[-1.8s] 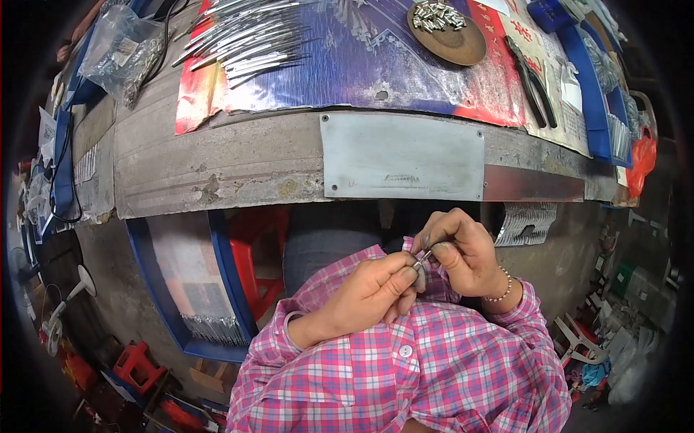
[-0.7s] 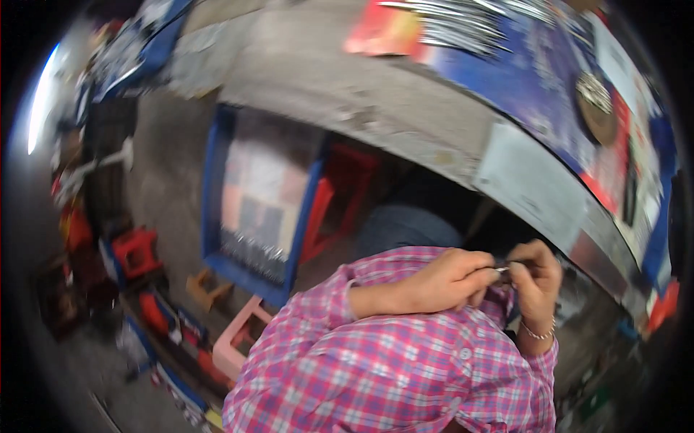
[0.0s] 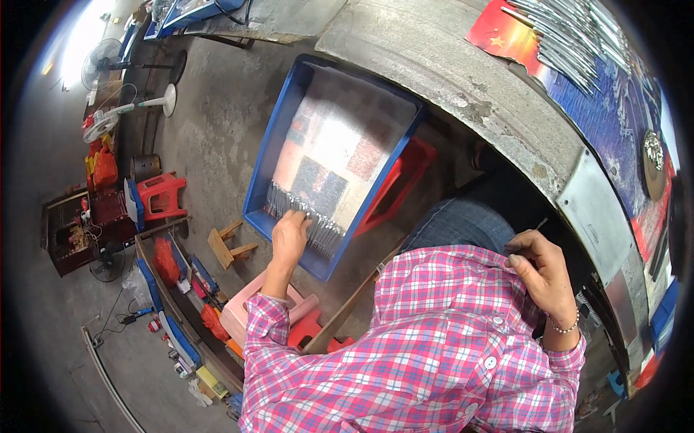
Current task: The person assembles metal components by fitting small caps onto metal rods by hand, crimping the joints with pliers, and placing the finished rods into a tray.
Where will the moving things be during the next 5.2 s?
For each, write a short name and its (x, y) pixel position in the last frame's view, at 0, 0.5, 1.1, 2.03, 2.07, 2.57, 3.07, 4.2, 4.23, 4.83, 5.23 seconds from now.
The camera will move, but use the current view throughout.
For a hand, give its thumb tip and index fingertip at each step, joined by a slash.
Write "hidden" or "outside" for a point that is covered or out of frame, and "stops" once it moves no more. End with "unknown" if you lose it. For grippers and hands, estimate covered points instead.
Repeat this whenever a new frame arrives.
thin metal rod: hidden hidden hidden hidden hidden (587, 224) (541, 270) (576, 291) stops
left hand: (309, 221)/(305, 218) (348, 171)/(349, 161) (616, 70)/(618, 62) (628, 65)/(631, 64) unknown
right hand: (515, 257)/(515, 246) (583, 271)/(587, 264) (612, 275)/(621, 275) (610, 274)/(621, 275) (611, 274)/(621, 276) (648, 271)/(652, 267) (655, 168)/(657, 166) (616, 277)/(614, 262) (616, 277)/(613, 263) (613, 284)/(613, 273) (615, 282)/(615, 265)

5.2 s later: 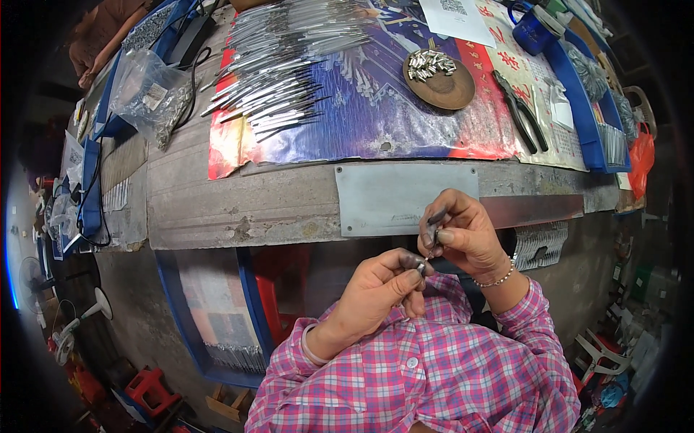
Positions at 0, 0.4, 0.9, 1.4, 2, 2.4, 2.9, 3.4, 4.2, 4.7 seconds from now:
thin metal rod: (421, 268) (417, 265) (415, 272) (418, 275) (421, 273) (422, 273) (423, 275) (409, 260) (398, 255) (412, 279)
small silver metal cap: (436, 238) (425, 244) (419, 261) (423, 267) (426, 267) (428, 267) (431, 267) hidden hidden hidden
left hand: (415, 270)/(428, 267) (412, 268)/(423, 265) (411, 275)/(416, 273) (419, 278)/(419, 277) (419, 271)/(421, 266) (420, 279)/(425, 275) (421, 276)/(419, 274) (418, 267)/(414, 268) (405, 261)/(400, 257) (418, 281)/(416, 277)
right hand: (444, 234)/(436, 219) (434, 243)/(432, 222) (424, 261)/(417, 258) (416, 267)/(424, 262) (419, 257)/(423, 258) (428, 268)/(426, 261) (418, 264)/(428, 262) (416, 259)/(422, 257) (407, 253)/(421, 252) (421, 267)/(422, 269)

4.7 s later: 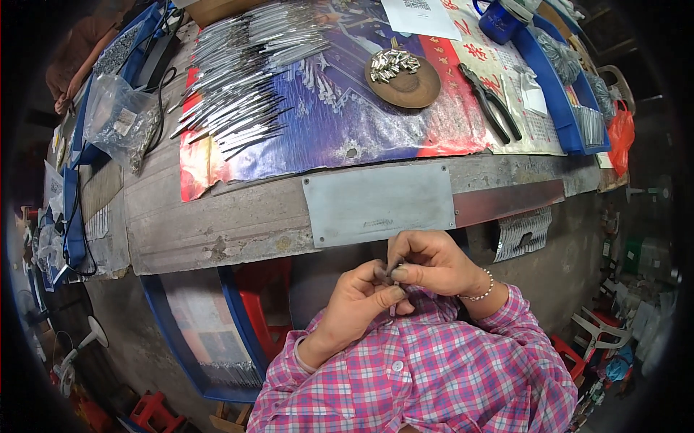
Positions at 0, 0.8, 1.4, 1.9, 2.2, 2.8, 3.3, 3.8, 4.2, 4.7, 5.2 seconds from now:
thin metal rod: (391, 284) (372, 266) (380, 279) (371, 277) (374, 284) (383, 299) (395, 283) (394, 298) (391, 275) (399, 298) (396, 281)
small silver metal cap: hidden hidden hidden hidden hidden hidden hidden hidden (383, 256) (402, 274) (405, 273)
left hand: (398, 284)/(395, 281) (380, 276)/(375, 269) (392, 279)/(388, 272) (381, 278)/(379, 271) (364, 290)/(356, 303) (384, 276)/(378, 293) (403, 285)/(395, 275) (392, 287)/(394, 287) (396, 274)/(408, 279) (391, 296)/(412, 312) (395, 280)/(399, 285)
right hand: (397, 272)/(399, 272) (398, 269)/(386, 250) (381, 295)/(372, 280) (375, 296)/(376, 287) (374, 309)/(376, 299) (386, 327)/(383, 324) (389, 300)/(378, 274) (392, 324)/(393, 323) (390, 306)/(393, 317) (401, 279)/(398, 279) (398, 266)/(397, 263)

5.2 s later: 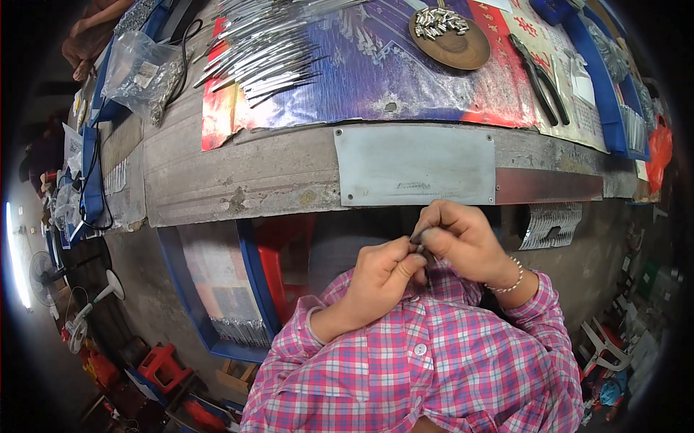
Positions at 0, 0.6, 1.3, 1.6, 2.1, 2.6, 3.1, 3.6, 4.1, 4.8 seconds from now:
thin metal rod: (419, 251) (425, 260) (419, 257) (418, 259) (414, 268) (419, 266) (410, 248) (410, 239) (411, 245) (419, 251)
small silver metal cap: (430, 244) (434, 244) (425, 244) (425, 243) (421, 254) (424, 252) (415, 232) (415, 222) (415, 226) (426, 235)
black-handled pliers: (537, 75) (537, 75) (537, 75) (537, 75) (537, 75) (537, 75) (534, 72) (555, 100) (460, 239) (450, 254)
left hand: (418, 251)/(421, 256) (422, 262)/(430, 284) (413, 257)/(428, 281) (413, 258)/(429, 282) (408, 270)/(420, 293) (413, 270)/(423, 293) (401, 253)/(421, 272) (401, 244)/(425, 259) (405, 250)/(427, 254) (417, 258)/(432, 260)
right hand: (423, 236)/(422, 233) (438, 232)/(436, 230) (434, 231)/(428, 229) (433, 230)/(428, 229) (475, 197)/(466, 201) (427, 245)/(429, 234) (529, 79)/(548, 61) (561, 109)/(551, 112) (469, 285)/(459, 276) (454, 297)/(445, 282)

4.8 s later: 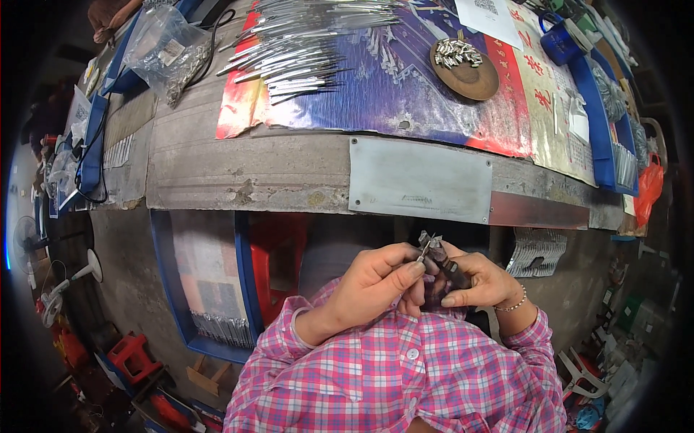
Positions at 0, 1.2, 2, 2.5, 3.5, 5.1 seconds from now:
thin metal rod: (420, 260) (408, 256) (401, 254) (400, 262) (398, 277) (425, 258)
small silver metal cap: (427, 246) (413, 246) (406, 248) hidden hidden (432, 246)
black-handled pliers: (446, 268) (435, 263) (431, 262) (429, 268) (427, 281) (530, 95)
left hand: (417, 266)/(431, 270) (412, 262)/(414, 270) (408, 259)/(405, 271) (397, 262)/(404, 282) (394, 267)/(396, 293) (417, 257)/(430, 277)
right hand: (448, 308)/(440, 294) (429, 292)/(431, 275) (428, 289)/(429, 276) (428, 293)/(428, 281) (428, 304)/(428, 290) (453, 248)/(445, 232)

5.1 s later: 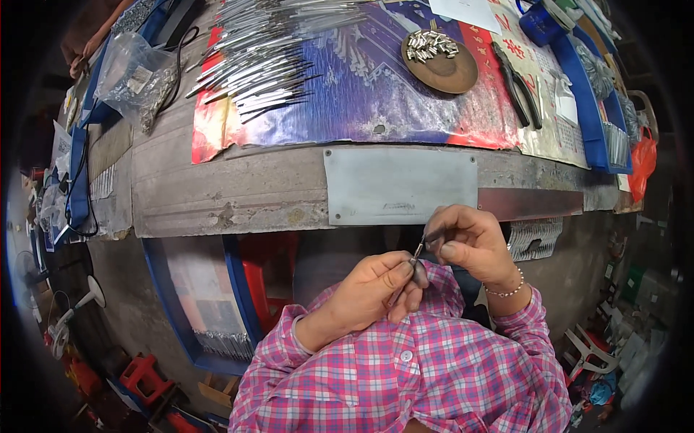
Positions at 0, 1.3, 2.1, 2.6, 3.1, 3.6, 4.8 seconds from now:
thin metal rod: (413, 261) (412, 263) (411, 270) (413, 273) (407, 272) (410, 277) (397, 275)
small silver metal cap: (420, 249) (418, 253) (419, 260) (420, 265) (413, 263) (415, 268) (403, 265)
left hand: (405, 261)/(420, 279) (409, 265)/(418, 284) (408, 273)/(413, 295) (409, 274)/(414, 300) (403, 273)/(408, 295) (405, 278)/(409, 302) (393, 278)/(401, 297)
right hand: (440, 250)/(431, 234) (431, 241)/(423, 240) (431, 247)/(425, 243) (423, 261)/(423, 256) (420, 257)/(417, 254) (420, 264)/(423, 260) (414, 254)/(409, 251)

